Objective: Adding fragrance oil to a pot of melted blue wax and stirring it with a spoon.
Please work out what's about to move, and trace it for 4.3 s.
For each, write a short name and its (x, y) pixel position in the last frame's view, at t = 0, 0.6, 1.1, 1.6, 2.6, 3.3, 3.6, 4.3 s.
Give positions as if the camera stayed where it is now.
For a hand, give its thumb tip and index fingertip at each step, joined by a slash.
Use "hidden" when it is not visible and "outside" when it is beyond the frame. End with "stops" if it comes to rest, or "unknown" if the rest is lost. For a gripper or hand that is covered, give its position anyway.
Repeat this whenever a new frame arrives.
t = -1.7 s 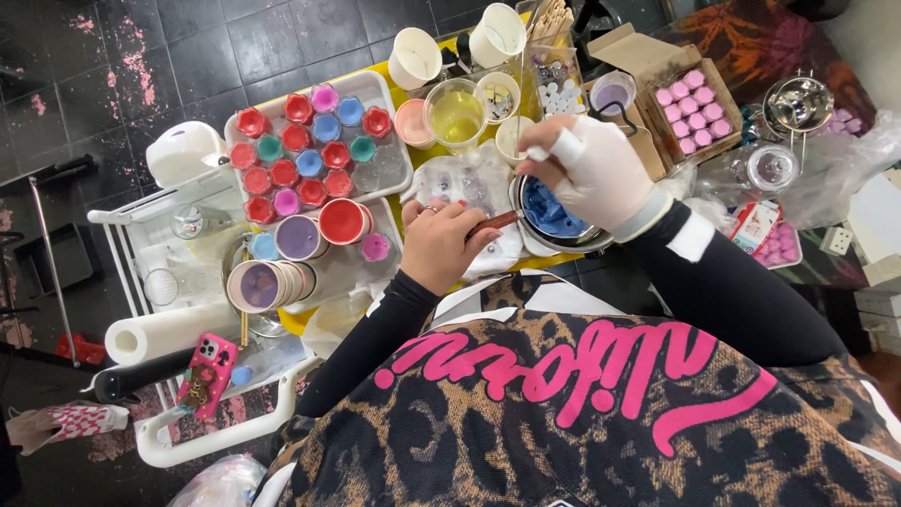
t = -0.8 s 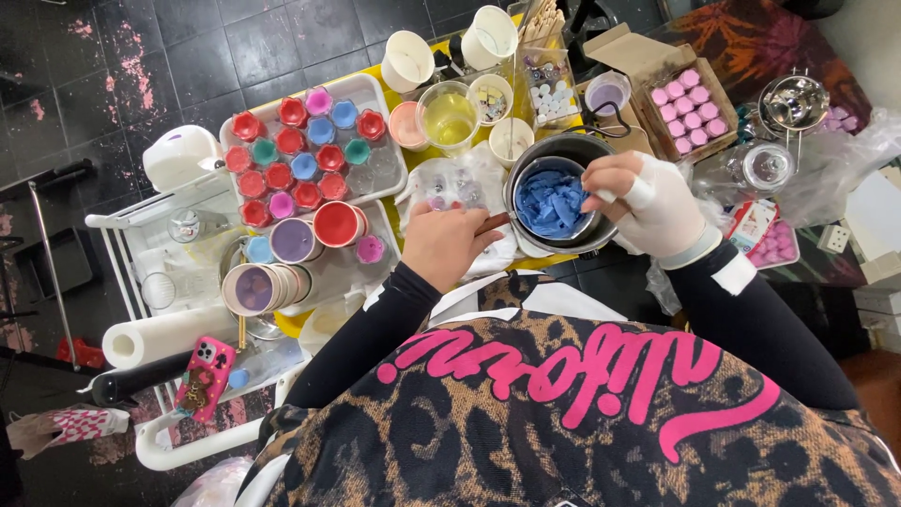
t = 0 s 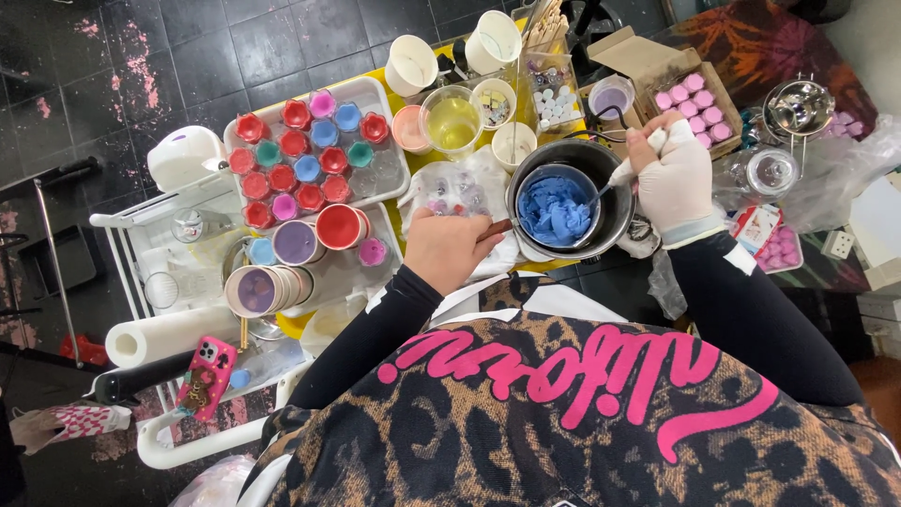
metal spoon with white handle: (615, 180) (592, 194) (586, 198) (597, 199) stops
right hand: (631, 132)/(639, 137) (598, 206)/(613, 200) (592, 199)/(591, 188) (589, 198)/(604, 189) (612, 201)/(611, 192) (596, 208)/(613, 200) (618, 216)/(617, 208) (612, 202)/(605, 197)

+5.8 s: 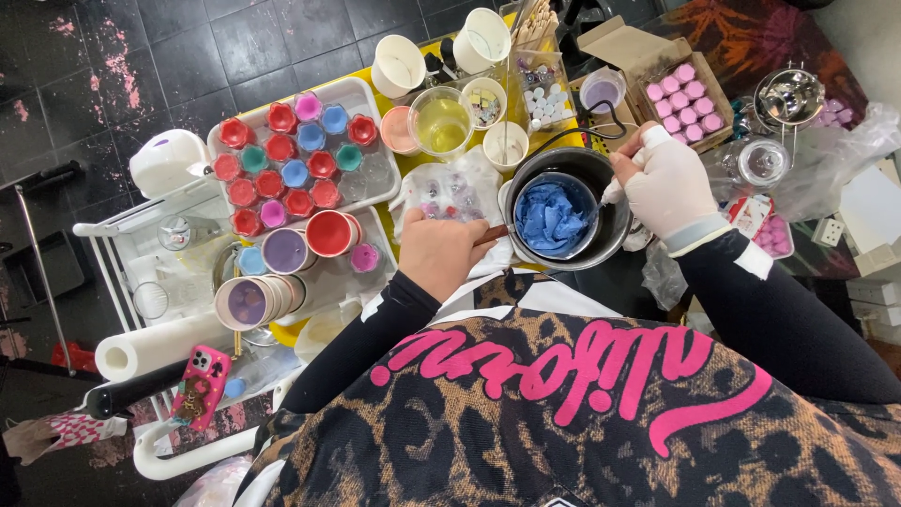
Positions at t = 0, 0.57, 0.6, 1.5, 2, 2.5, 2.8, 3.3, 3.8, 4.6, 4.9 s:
metal spoon with white handle: (612, 192) (596, 204) (593, 205) (553, 166) (537, 171) (573, 150) (568, 181) (553, 167) (587, 182) (599, 196) (599, 205)
right hand: (614, 160)/(621, 160) (588, 202)/(597, 195) (584, 209)/(594, 199) (540, 175)/(554, 160) (523, 179)/(535, 158) (554, 147)/(564, 126) (547, 190)/(563, 175) (533, 172)/(555, 159) (577, 151)/(588, 157) (590, 200)/(601, 187) (589, 200)/(606, 190)

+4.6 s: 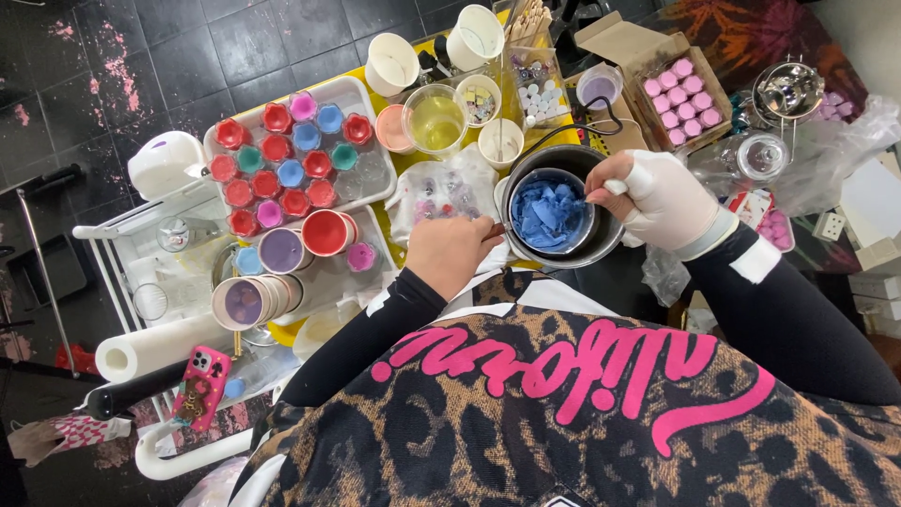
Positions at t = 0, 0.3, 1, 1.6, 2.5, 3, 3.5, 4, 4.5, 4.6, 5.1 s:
metal spoon with white handle: (597, 194) (597, 202) (593, 205) (596, 213) (597, 201) (594, 199) (597, 211) (595, 214) (600, 213) (600, 214) (588, 217)
right hand: (588, 198)/(599, 185) (588, 198)/(605, 188) (579, 204)/(598, 193) (584, 192)/(599, 202) (590, 213)/(600, 195) (594, 222)/(609, 207) (587, 218)/(597, 202) (581, 197)/(598, 202) (606, 183)/(614, 191) (602, 190)/(614, 195) (587, 225)/(586, 213)

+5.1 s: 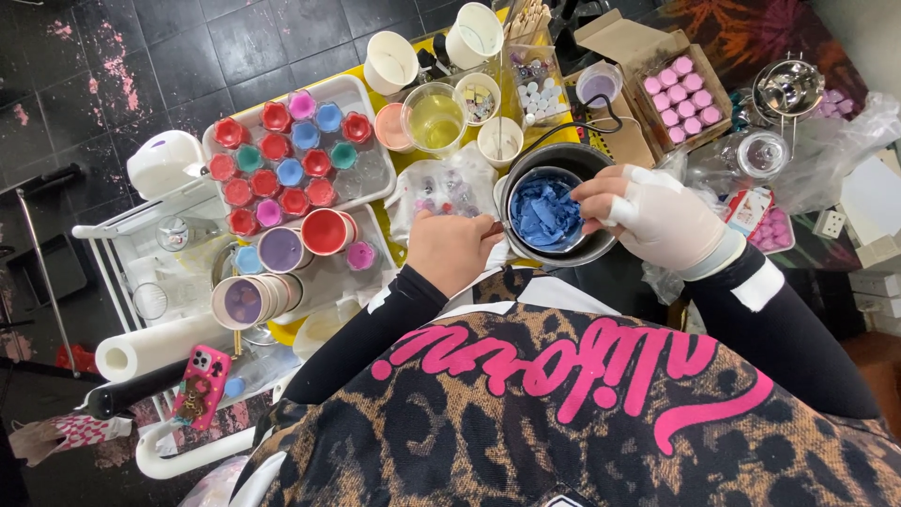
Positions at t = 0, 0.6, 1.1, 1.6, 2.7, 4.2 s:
metal spoon with white handle: (588, 214) (600, 212) (591, 213) (593, 209) (594, 211) (612, 207)
right hand: (588, 223)/(587, 210) (593, 214)/(609, 204) (586, 220)/(592, 207) (581, 218)/(594, 207) (589, 227)/(601, 211) (633, 168)/(642, 177)

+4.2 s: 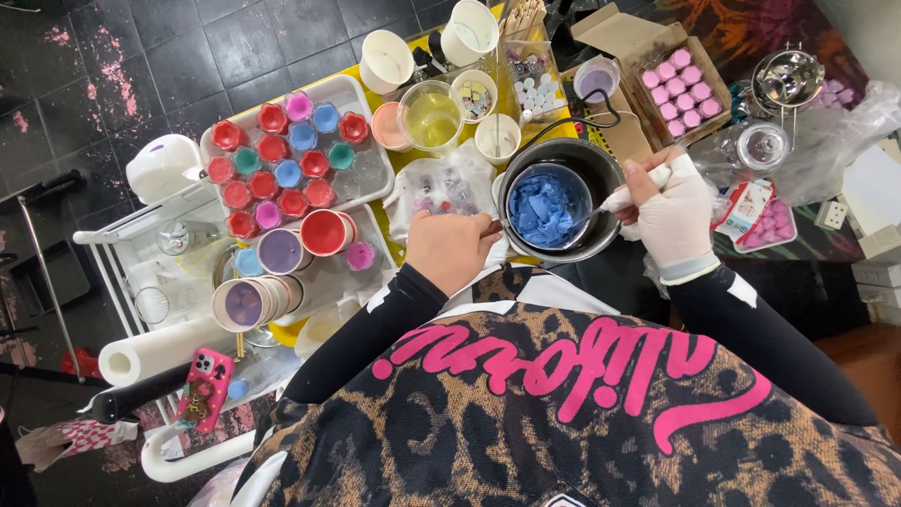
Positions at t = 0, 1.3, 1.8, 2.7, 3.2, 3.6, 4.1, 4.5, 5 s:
metal spoon with white handle: (610, 204) (617, 200) (561, 237) (550, 234) (581, 234) (592, 211) (562, 242) (574, 242) (582, 240)
right hand: (630, 166)/(639, 174) (637, 206)/(648, 199) (547, 248)/(567, 246) (531, 237)/(542, 236) (565, 246)/(578, 243) (600, 198)/(595, 213) (549, 254)/(558, 253) (568, 259)/(584, 253) (584, 251)/(598, 249)

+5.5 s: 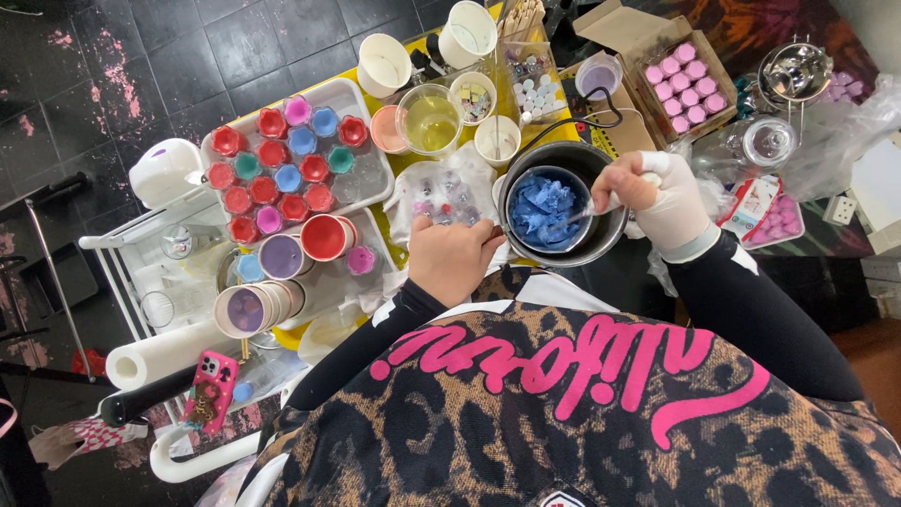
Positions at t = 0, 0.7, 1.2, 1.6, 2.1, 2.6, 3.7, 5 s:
metal spoon with white handle: (600, 206) (590, 214) (581, 252) (570, 239) (578, 239) (598, 222) (594, 219) (606, 205)
right hand: (613, 176)/(609, 197) (586, 202)/(586, 203) (573, 263)/(584, 252) (557, 241)/(568, 235) (577, 230)/(585, 228) (589, 214)/(600, 212) (580, 206)/(595, 206) (603, 180)/(609, 185)

